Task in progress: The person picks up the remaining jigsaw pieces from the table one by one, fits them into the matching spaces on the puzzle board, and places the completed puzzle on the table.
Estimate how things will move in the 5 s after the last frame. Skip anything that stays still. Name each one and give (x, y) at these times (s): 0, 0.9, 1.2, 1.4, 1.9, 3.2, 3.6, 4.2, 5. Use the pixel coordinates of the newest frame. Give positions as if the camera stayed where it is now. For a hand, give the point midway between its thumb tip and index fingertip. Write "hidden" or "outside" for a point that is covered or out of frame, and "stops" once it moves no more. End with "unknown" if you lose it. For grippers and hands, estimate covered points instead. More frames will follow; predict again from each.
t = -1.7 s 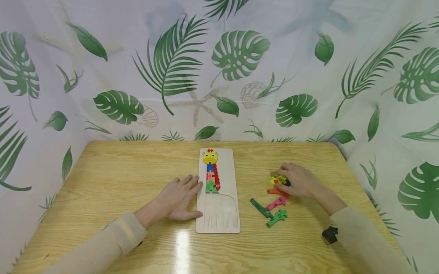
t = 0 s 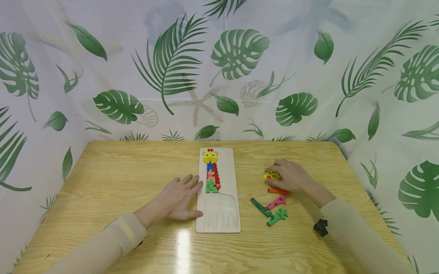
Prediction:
yellow giraffe body puzzle piece: (271, 177) (272, 179) (271, 178) (271, 178) (270, 179) (257, 182) (253, 186) (245, 193) (238, 192)
right hand: (268, 175) (273, 177) (273, 177) (272, 177) (271, 177) (260, 180) (256, 184) (249, 191) (243, 190)

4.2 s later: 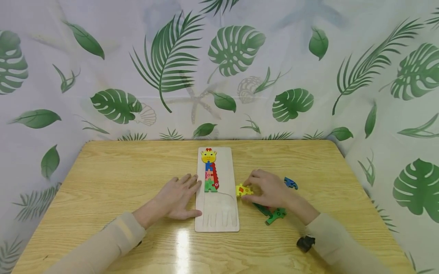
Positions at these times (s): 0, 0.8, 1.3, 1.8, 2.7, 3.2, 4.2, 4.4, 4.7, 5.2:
yellow giraffe body puzzle piece: (244, 190) (236, 189) (230, 190) (224, 192) (218, 194) (216, 193) stops
right hand: (248, 188) (241, 187) (236, 188) (231, 189) (225, 190) (222, 189) stops

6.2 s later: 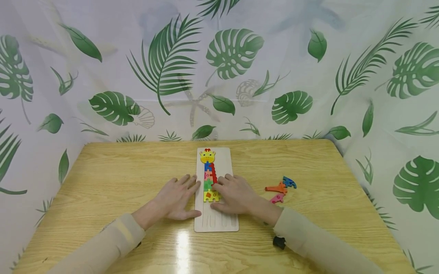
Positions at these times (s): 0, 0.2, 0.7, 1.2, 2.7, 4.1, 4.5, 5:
right hand: (219, 192) (220, 192) (221, 194) (229, 194) (264, 185) (285, 176) stops

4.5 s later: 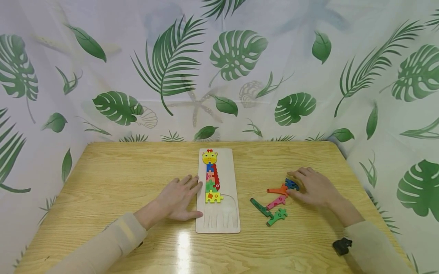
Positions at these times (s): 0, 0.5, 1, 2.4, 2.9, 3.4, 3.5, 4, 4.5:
blue curved puzzle piece: (292, 184) (292, 184) (292, 183) (291, 181) (285, 183) (280, 184) (279, 184) (276, 186) (270, 188)
right hand: (289, 179) (290, 180) (290, 181) (291, 178) (285, 180) (280, 181) (279, 182) (275, 184) (270, 185)

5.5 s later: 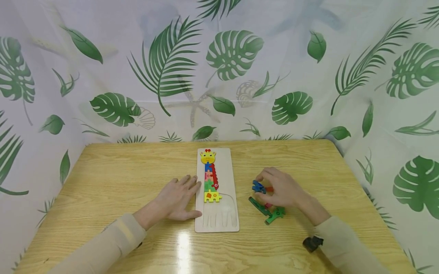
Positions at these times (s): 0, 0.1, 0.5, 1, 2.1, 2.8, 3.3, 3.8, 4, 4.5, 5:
blue curved puzzle piece: (259, 187) (259, 187) (253, 188) (247, 190) (239, 194) (235, 194) (232, 196) (229, 196) stops
right hand: (260, 184) (259, 184) (254, 185) (249, 187) (242, 190) (238, 191) (235, 193) (233, 193) stops

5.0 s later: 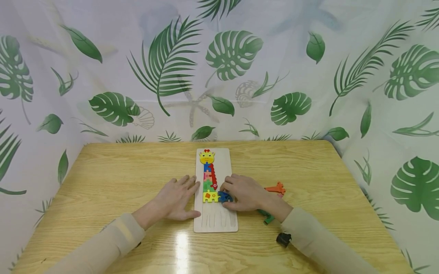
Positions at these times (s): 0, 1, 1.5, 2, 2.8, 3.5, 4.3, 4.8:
right hand: (229, 193) (228, 194) (228, 194) (228, 194) (229, 194) (235, 191) (249, 188) (260, 185)

